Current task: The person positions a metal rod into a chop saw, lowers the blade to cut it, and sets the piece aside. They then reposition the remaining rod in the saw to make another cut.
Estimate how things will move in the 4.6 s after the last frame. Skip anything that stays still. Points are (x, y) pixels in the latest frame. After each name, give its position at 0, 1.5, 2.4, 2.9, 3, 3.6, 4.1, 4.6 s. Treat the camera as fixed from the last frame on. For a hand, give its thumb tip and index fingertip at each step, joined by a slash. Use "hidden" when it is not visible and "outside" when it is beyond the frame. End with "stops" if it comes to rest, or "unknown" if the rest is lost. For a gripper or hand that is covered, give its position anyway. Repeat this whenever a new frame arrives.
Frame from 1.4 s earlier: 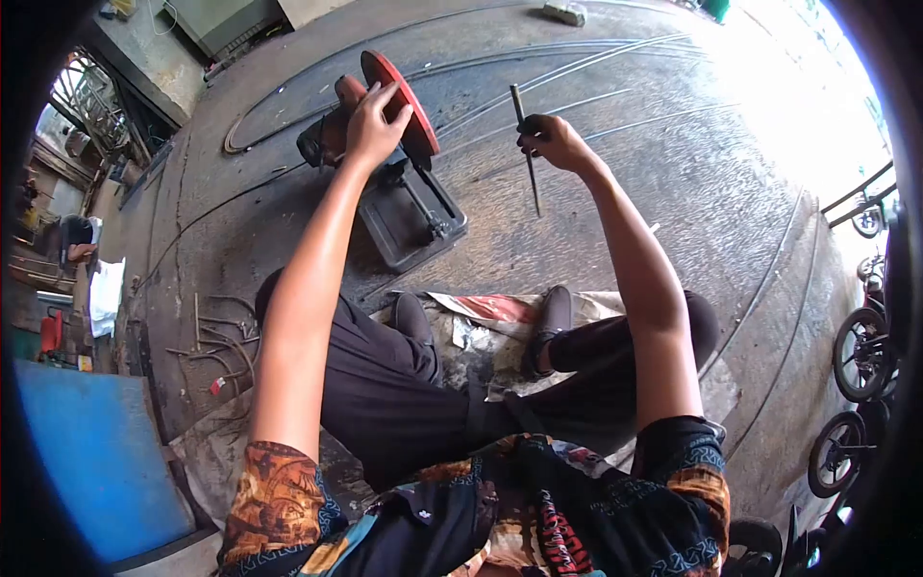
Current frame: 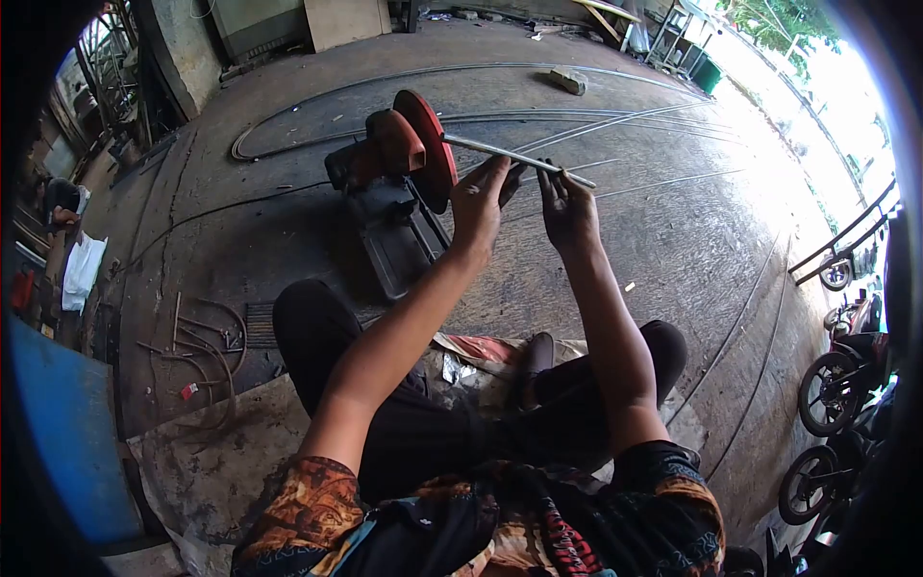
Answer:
short cut steel rod: (519, 159) (514, 158) (396, 163) (313, 210) (302, 216) (287, 246) (296, 285) (285, 295)
left hand: (504, 159)/(510, 158) (463, 151)/(462, 137) (399, 161)/(397, 156) (327, 230)/(334, 205) (313, 233)/(321, 214) (289, 267)/(300, 238) (272, 316)/(266, 289) (270, 336)/(266, 316)
right hand: (565, 173)/(555, 168) (552, 166)/(545, 148) (459, 197)/(451, 184) (379, 225)/(366, 213) (363, 231)/(354, 221) (327, 253)/(321, 251) (315, 283)/(314, 285) (293, 290)/(294, 290)

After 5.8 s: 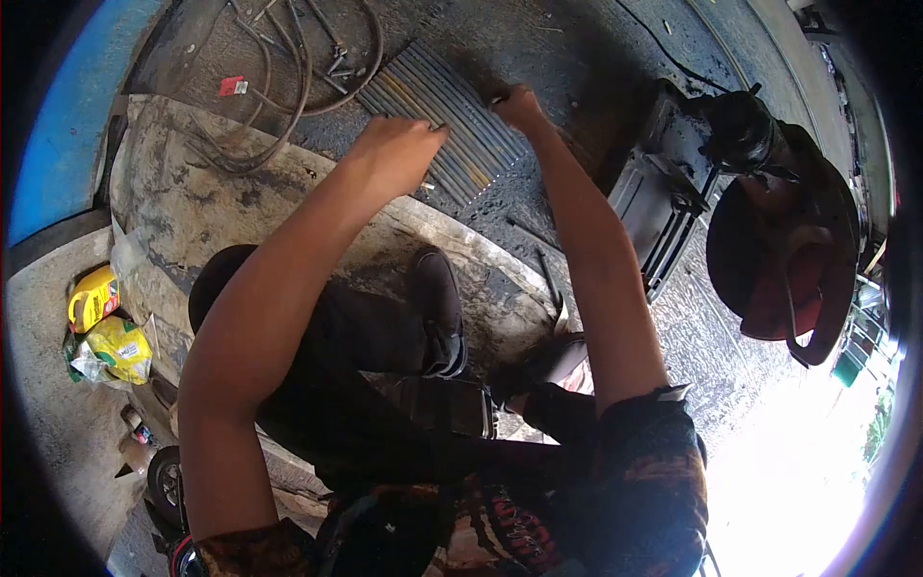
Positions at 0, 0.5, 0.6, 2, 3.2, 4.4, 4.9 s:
left hand: (414, 157)/(437, 132) (417, 168)/(442, 130) (416, 168)/(442, 130) (402, 171)/(440, 114) (543, 236)/(615, 171) (842, 351)/(885, 348) unknown
right hand: (490, 105)/(500, 94) (489, 104)/(496, 95) (487, 104)/(492, 94) (442, 127)/(465, 89) (589, 269)/(628, 227) (827, 334)/(847, 322) (847, 322)/(853, 303)

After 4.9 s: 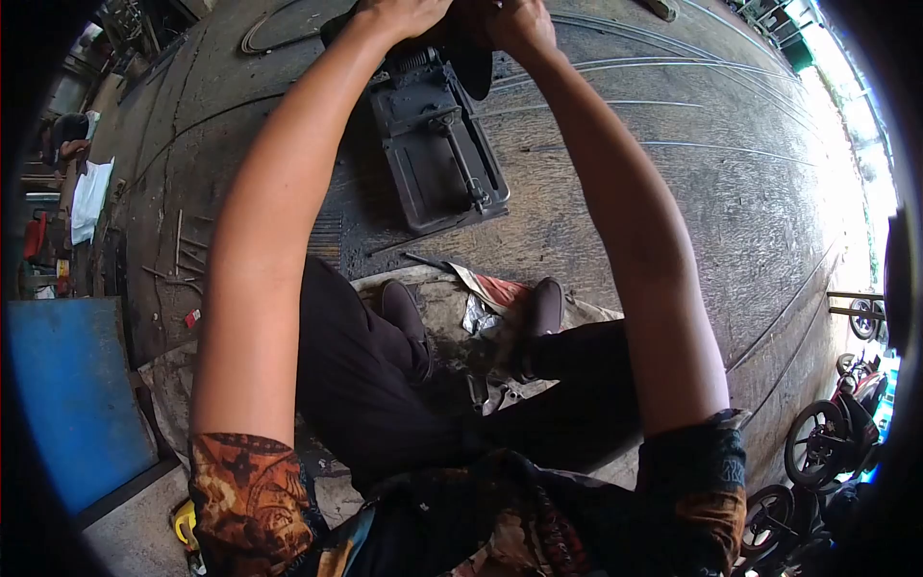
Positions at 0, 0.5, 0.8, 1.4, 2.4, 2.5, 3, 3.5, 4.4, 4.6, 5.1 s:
long silver steel rod: (613, 102) (613, 102) (613, 102) (613, 102) (587, 109) (588, 115) (541, 165) (513, 168) (487, 147) (486, 142) (482, 116)
left hand: outside (488, 20)/outside (532, 151)/(537, 129) (521, 124)/(523, 114) (533, 132)/(533, 131) (528, 138)/(529, 136) (467, 185)/(464, 184) (428, 192)/(427, 191) (397, 158)/(399, 160) (395, 150)/(398, 153) (402, 123)/(401, 125)
right hand: (493, 2)/outside (504, 28)/(506, 5) (551, 104)/(547, 89) (563, 118)/(556, 110) (564, 124)/(560, 119) (562, 131)/(558, 126) (517, 167)/(510, 169) (527, 151)/(521, 156) (514, 138)/(517, 141) (514, 136)/(515, 138) (511, 116)/(514, 118)

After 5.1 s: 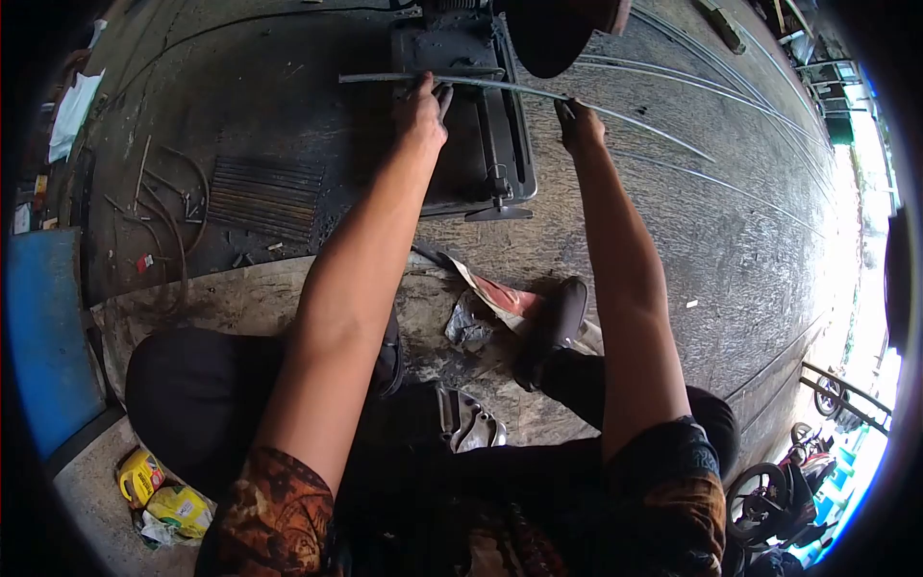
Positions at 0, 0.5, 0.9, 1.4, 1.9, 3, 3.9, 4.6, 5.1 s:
long silver steel rod: (539, 92) (531, 78) (524, 76) (528, 75) (524, 68) (529, 84) (531, 86) stops
left hand: (427, 73)/(425, 74) (424, 65)/(428, 66) (417, 63)/(419, 64) (416, 66)/(416, 64) (412, 55)/(412, 57) (449, 107)/(439, 85) unknown
right hand: (561, 100)/(564, 102) (559, 85)/(561, 84) (548, 80)/(550, 79) (555, 74)/(553, 73) (542, 85)/(548, 78) (523, 98)/(520, 81) (507, 92)/(505, 82) stops

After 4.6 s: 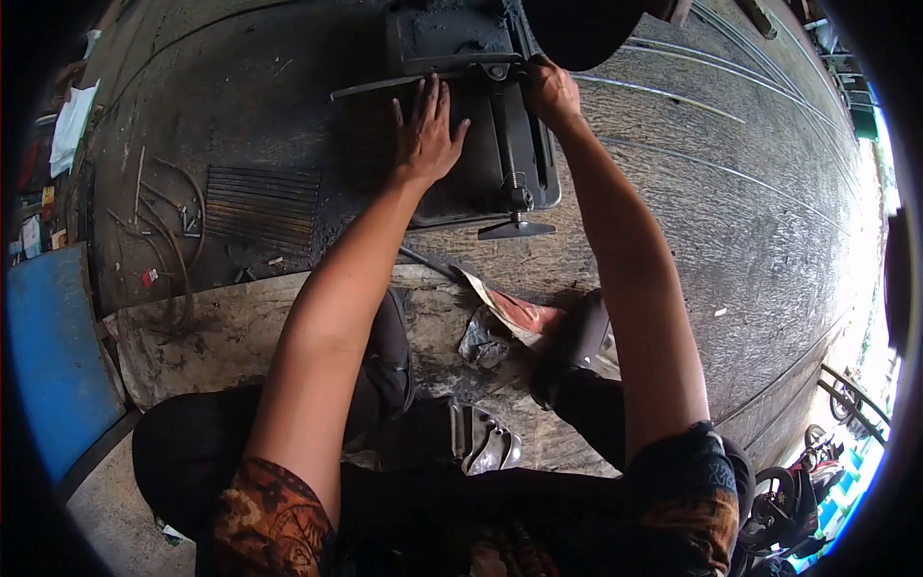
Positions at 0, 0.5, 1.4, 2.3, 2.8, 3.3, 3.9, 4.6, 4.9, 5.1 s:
long silver steel rod: (554, 72) (558, 75) (574, 77) stops
short dark steel rod: (454, 226) (454, 226) (454, 226) (454, 226) (444, 238) (422, 248) (491, 135) (451, 83) (446, 76) (448, 73)
right hand: (525, 75)/(525, 68) (524, 75)/(525, 72) (532, 122)/(533, 105) (467, 262)/(461, 234) (461, 253)/(461, 237) (453, 261)/(453, 242) (525, 161)/(522, 144) (523, 100)/(515, 88) (503, 84)/(496, 70) (499, 76)/(494, 66)

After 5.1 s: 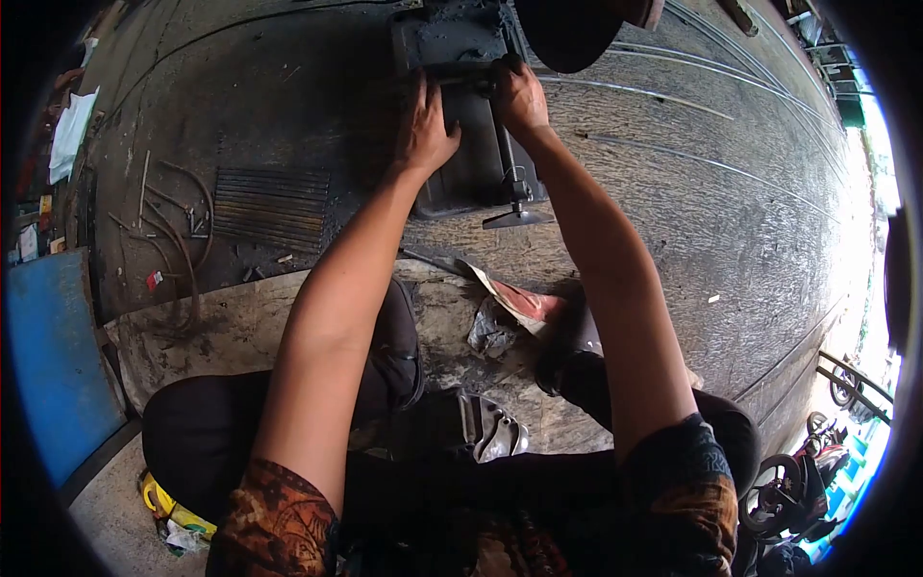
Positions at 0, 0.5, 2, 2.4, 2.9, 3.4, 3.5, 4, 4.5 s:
left hand: (455, 123)/(435, 78) (460, 123)/(433, 78) (465, 133)/(442, 88) (465, 132)/(437, 88) (465, 133)/(435, 87) (466, 133)/(439, 90) (468, 133)/(439, 91) (469, 132)/(450, 87) (468, 133)/(461, 88)
right hand: (499, 80)/(494, 71) (492, 62)/(492, 60) (508, 86)/(524, 69) (511, 84)/(524, 68) (512, 86)/(529, 67) (524, 94)/(528, 82) (524, 94)/(529, 81) (559, 80)/(554, 82) (539, 89)/(554, 80)

